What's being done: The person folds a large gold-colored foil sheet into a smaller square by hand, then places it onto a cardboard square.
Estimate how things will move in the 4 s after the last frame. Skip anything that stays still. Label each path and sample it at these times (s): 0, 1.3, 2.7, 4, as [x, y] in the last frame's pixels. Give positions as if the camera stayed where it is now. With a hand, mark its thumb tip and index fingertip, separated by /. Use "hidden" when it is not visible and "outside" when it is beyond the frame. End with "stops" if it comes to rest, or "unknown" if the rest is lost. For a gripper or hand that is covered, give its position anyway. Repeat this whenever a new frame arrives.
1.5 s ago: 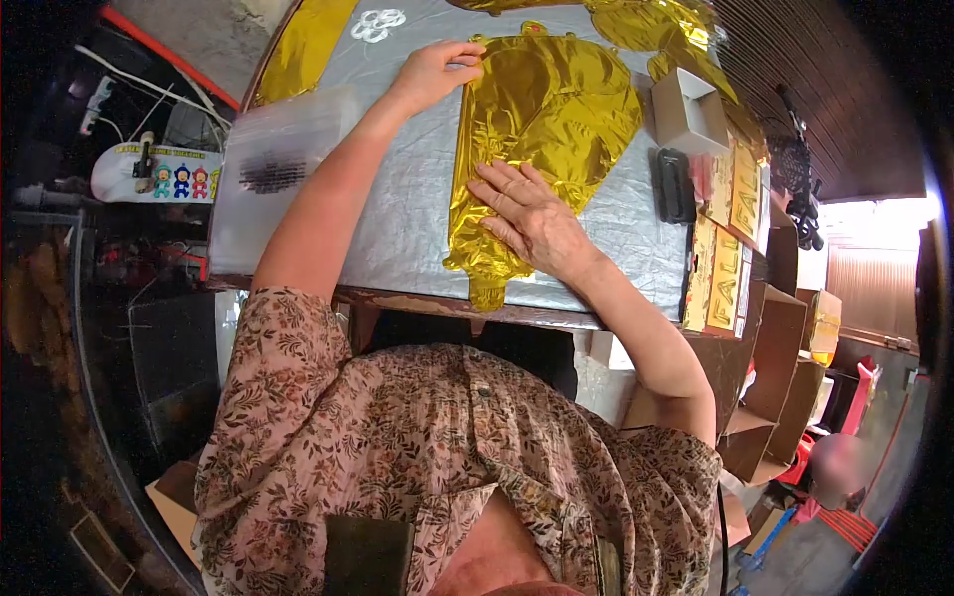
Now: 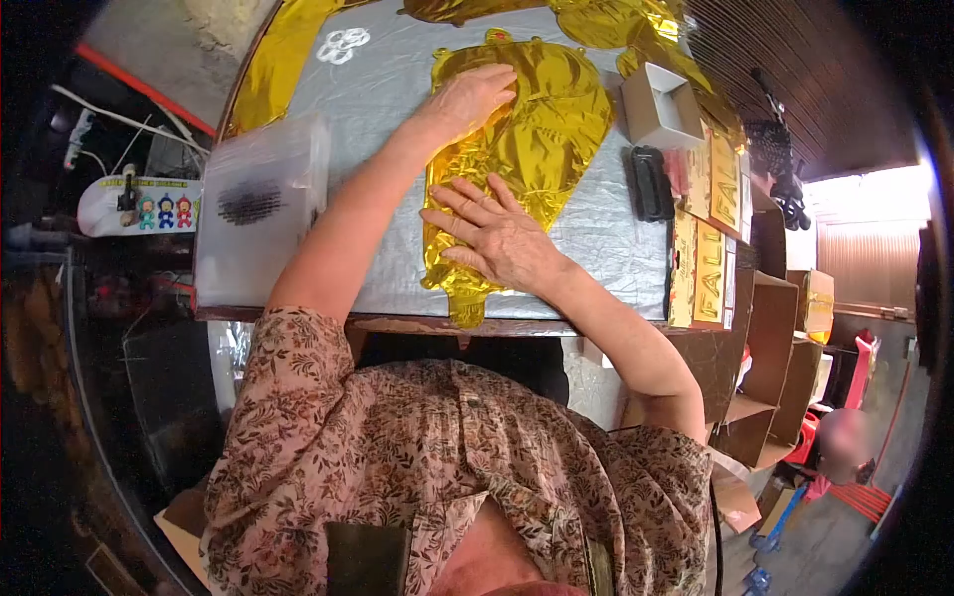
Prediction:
gold foil balloon sheet: [510, 161] [516, 172] [502, 182] [499, 177]
right hand: [446, 258]/[428, 215] [570, 53]/[587, 51] [546, 113]/[527, 82] [544, 115]/[519, 84]

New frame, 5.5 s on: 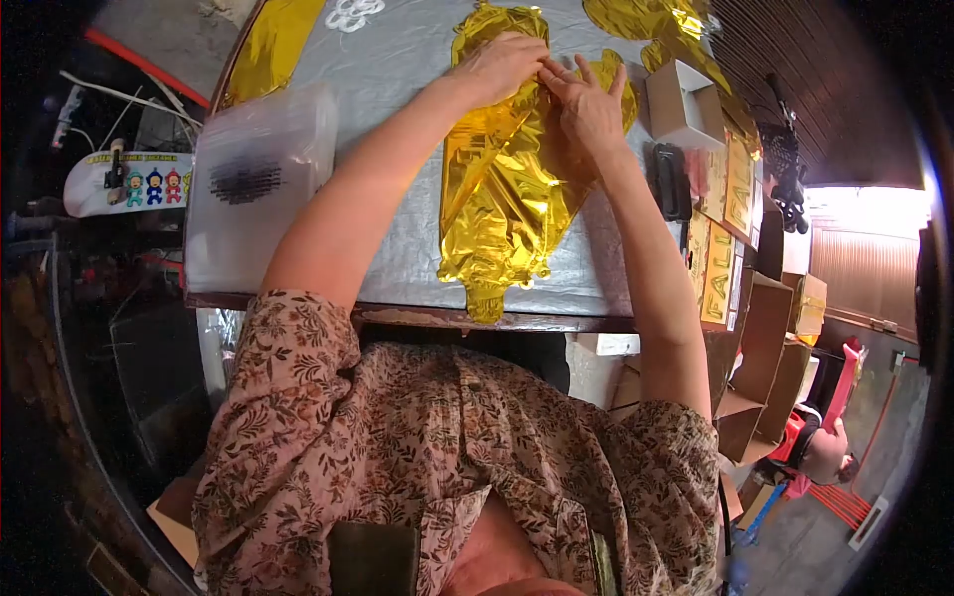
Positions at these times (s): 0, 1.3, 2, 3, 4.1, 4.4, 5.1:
left hand: [539, 65]/[548, 50] [547, 78]/[546, 48] [547, 76]/[546, 47] [535, 77]/[539, 50] [531, 73]/[543, 57] [538, 64]/[548, 54] outside
right hand: [567, 94]/[542, 68] [474, 254]/[448, 193] [599, 115]/[627, 127] [526, 112]/[552, 82] [522, 113]/[547, 83] [514, 116]/[543, 84] [511, 117]/[544, 85]

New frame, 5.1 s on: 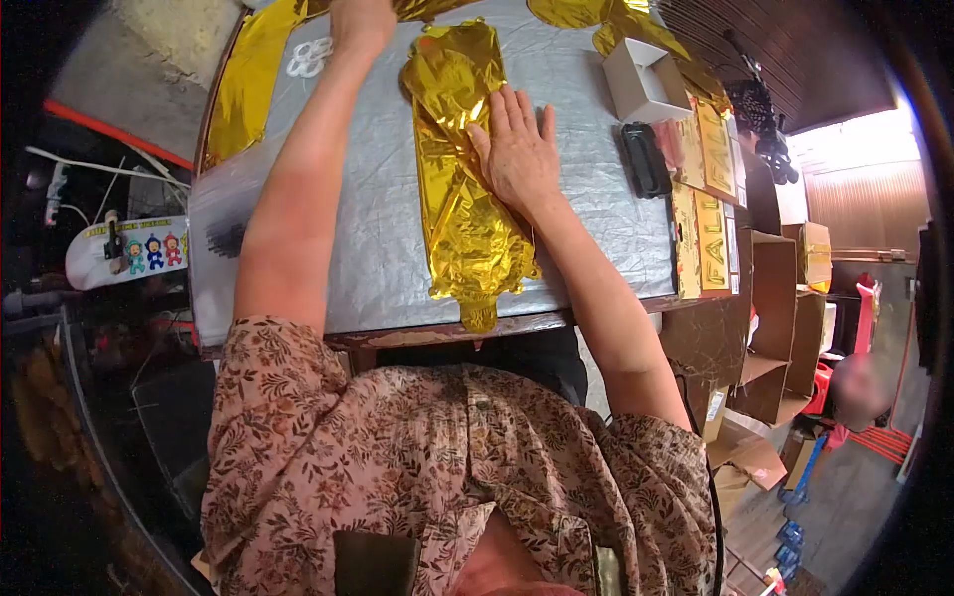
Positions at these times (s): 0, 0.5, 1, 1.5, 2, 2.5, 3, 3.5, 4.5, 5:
left hand: outside [506, 79]/[504, 70] [508, 77]/[505, 70] [509, 78]/[507, 70] [509, 81]/[507, 73] [496, 49]/[497, 41] [424, 74]/[405, 67] [431, 53]/[420, 52] [452, 36]/[444, 40] [439, 57]/[438, 38]
right hand: [474, 129]/[500, 92] [469, 132]/[496, 88] [436, 230]/[422, 173] [461, 133]/[492, 89] [453, 167]/[495, 111] unknown

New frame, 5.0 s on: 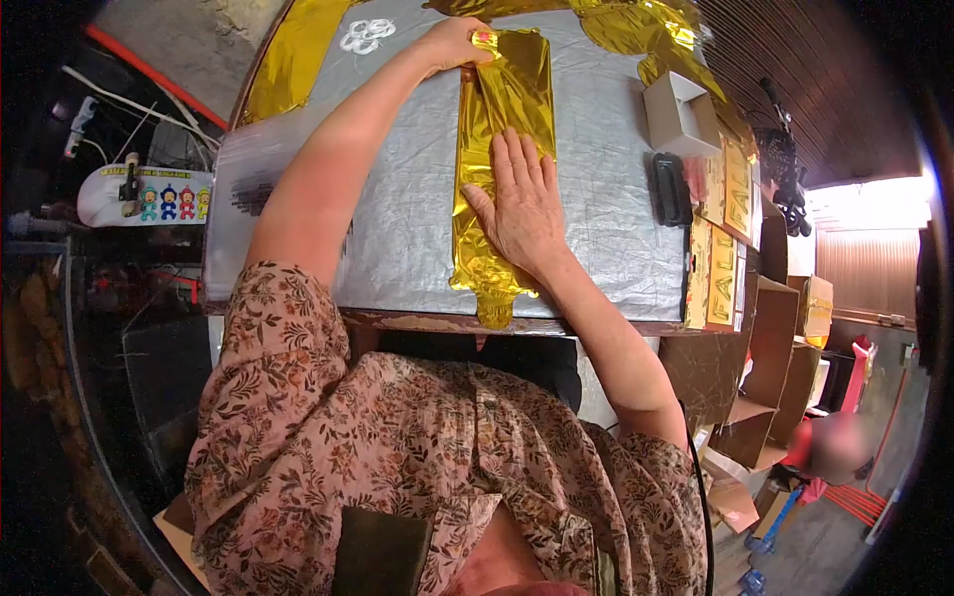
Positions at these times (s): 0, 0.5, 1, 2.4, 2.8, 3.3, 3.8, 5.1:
gold foil balloon sheet: [504, 158] [503, 160] [505, 164] [506, 168] [503, 173] [502, 179] [504, 173] [508, 163]
left hand: [492, 59]/[493, 40] [532, 68]/[539, 48] [550, 102]/[552, 78] [552, 105]/[553, 80] [548, 104]/[551, 76] [547, 105]/[548, 75] [548, 105]/[547, 78] [456, 152]/[496, 141]
right hand: [469, 187]/[505, 137] [469, 188]/[496, 138] [478, 183]/[507, 136] [503, 154]/[505, 134] [493, 220]/[473, 170] [470, 241]/[447, 183] [554, 169]/[527, 148] [541, 170]/[510, 154]

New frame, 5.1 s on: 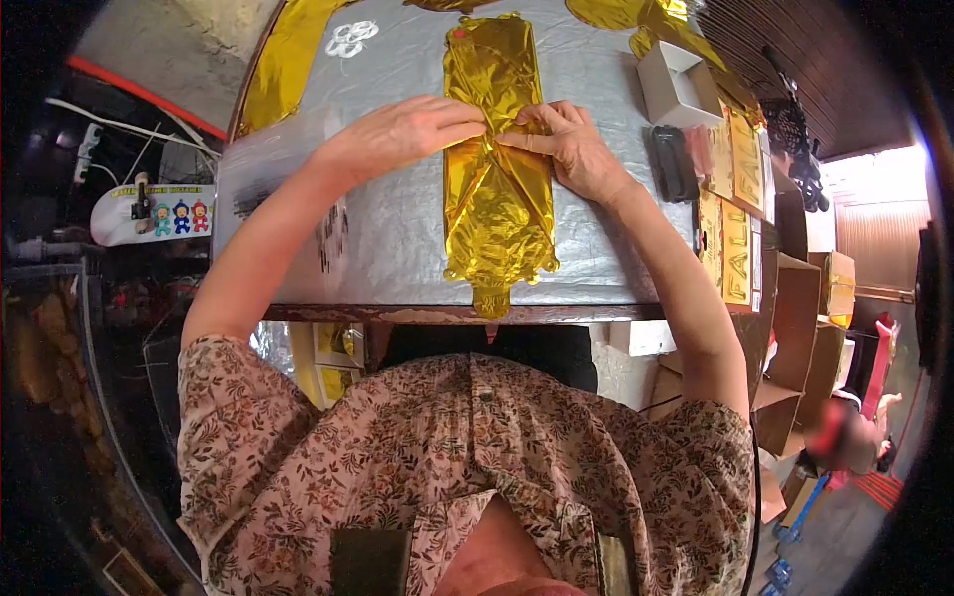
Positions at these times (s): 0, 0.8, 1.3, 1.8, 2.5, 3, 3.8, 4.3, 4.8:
gold foil balloon sheet: [496, 149] [489, 83] [487, 75] [484, 79] [482, 86] [477, 85] [489, 85] stops
left hand: [441, 143]/[480, 128] [463, 118]/[455, 125] [461, 90]/[454, 119] [447, 125]/[430, 127] [448, 131]/[431, 137] [451, 135]/[429, 139] [458, 139]/[431, 146] [456, 140]/[429, 147] [455, 131]/[430, 142]
right hand: [533, 154]/[499, 140] [541, 134]/[536, 118] [528, 128]/[533, 124] [532, 123]/[538, 121] [529, 126]/[545, 127] [498, 104]/[516, 68] [536, 51]/[553, 55] [521, 46]/[538, 57] [540, 51]/[551, 49]

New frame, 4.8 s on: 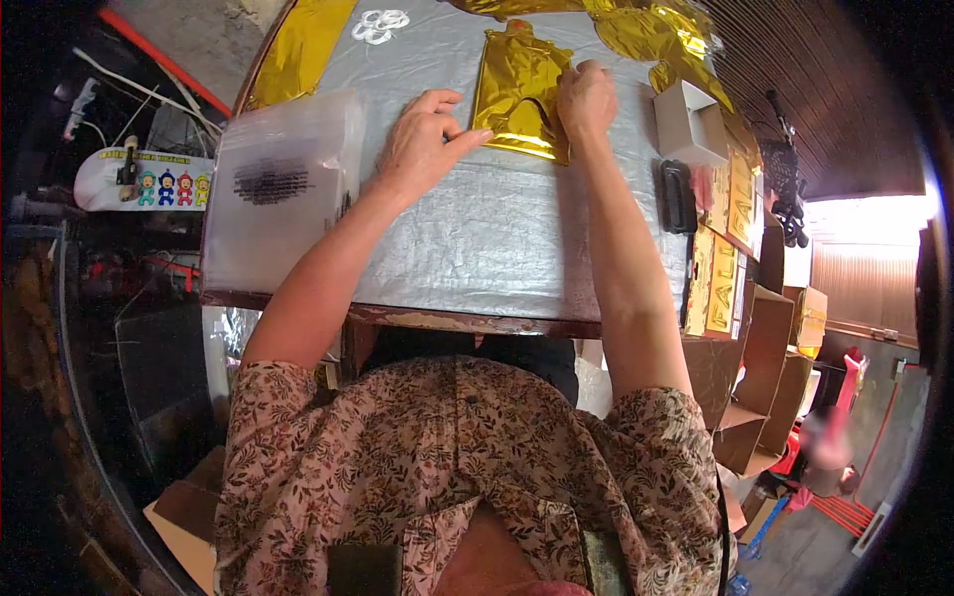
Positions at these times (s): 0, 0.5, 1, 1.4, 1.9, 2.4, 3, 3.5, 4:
gold foil balloon sheet: [522, 92] [523, 91] [524, 95] [518, 95] [527, 94] [522, 90] [513, 169] [516, 209] [517, 205]
left hand: [481, 139]/[453, 145] [496, 104]/[493, 76] [505, 114]/[508, 84] [508, 149]/[500, 76] [507, 151]/[500, 75] [511, 142]/[490, 57] [469, 134]/[495, 105] [462, 207]/[494, 184] [459, 209]/[485, 204]
right hand: [568, 71]/[578, 70] [570, 75]/[574, 71] [541, 82]/[554, 56] [525, 95]/[558, 69] [573, 78]/[580, 76] [558, 68]/[568, 76] [587, 192]/[578, 173] [569, 237]/[561, 224] [576, 229]/[568, 211]

